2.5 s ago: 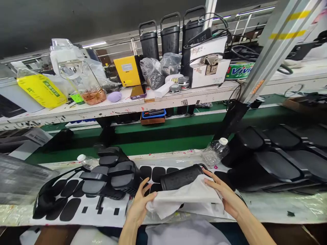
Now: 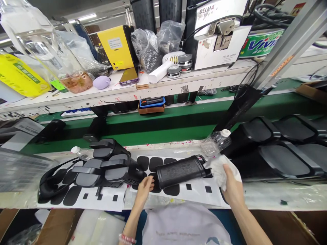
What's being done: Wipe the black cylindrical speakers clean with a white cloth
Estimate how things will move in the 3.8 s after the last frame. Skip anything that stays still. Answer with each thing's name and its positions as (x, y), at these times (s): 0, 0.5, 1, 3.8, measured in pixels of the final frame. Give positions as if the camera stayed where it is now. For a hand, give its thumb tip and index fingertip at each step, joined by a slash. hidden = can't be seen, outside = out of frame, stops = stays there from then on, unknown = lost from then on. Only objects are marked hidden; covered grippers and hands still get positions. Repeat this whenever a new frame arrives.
white cloth: (223, 171) (222, 172) (220, 173) (222, 148)
clear plastic bottle with white cap: (215, 144) (215, 144) (215, 144) (204, 136)
left hand: (155, 174)/(155, 177) (161, 162)/(159, 154) (164, 179)/(155, 150) (155, 167)/(158, 170)

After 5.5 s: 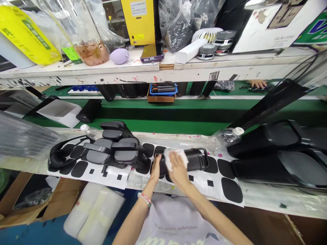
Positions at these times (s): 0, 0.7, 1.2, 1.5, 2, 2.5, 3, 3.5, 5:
white cloth: (175, 159) (173, 163) (186, 163) (181, 166) (183, 167) (206, 167) (235, 166) (228, 129) (238, 133)
right hand: (175, 168)/(170, 155) (178, 172)/(172, 158) (179, 176)/(174, 161) (179, 180)/(173, 163) (178, 181)/(172, 164) unknown

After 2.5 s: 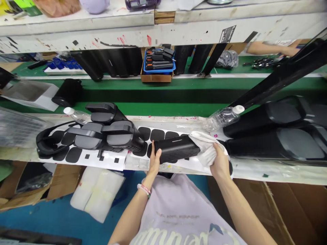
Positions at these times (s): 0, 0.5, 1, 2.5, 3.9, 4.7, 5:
white cloth: (203, 147) (232, 145) (229, 108) (240, 111) (187, 139) (199, 134) (175, 142)
left hand: (159, 149)/(153, 141) (159, 149)/(153, 141) (156, 140)/(156, 138) (156, 142)/(155, 138) (158, 145)/(154, 139) stops

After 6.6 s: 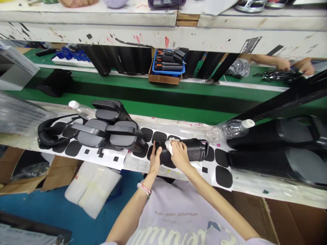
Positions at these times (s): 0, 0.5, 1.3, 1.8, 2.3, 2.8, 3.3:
white cloth: (170, 146) (170, 146) (179, 149) (171, 148) (173, 150) (178, 155) (171, 148)
right hand: (174, 151)/(168, 144) (173, 150)/(168, 143) (176, 144)/(173, 141) (173, 148)/(169, 142) (172, 153)/(169, 145) (177, 161)/(174, 154) (169, 157)/(169, 149)

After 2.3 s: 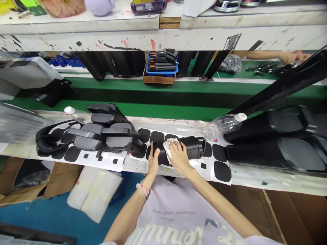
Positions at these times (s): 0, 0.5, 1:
white cloth: (170, 149) (175, 154) (168, 147)
right hand: (169, 151)/(166, 144) (174, 160)/(171, 153) (167, 156)/(166, 148)

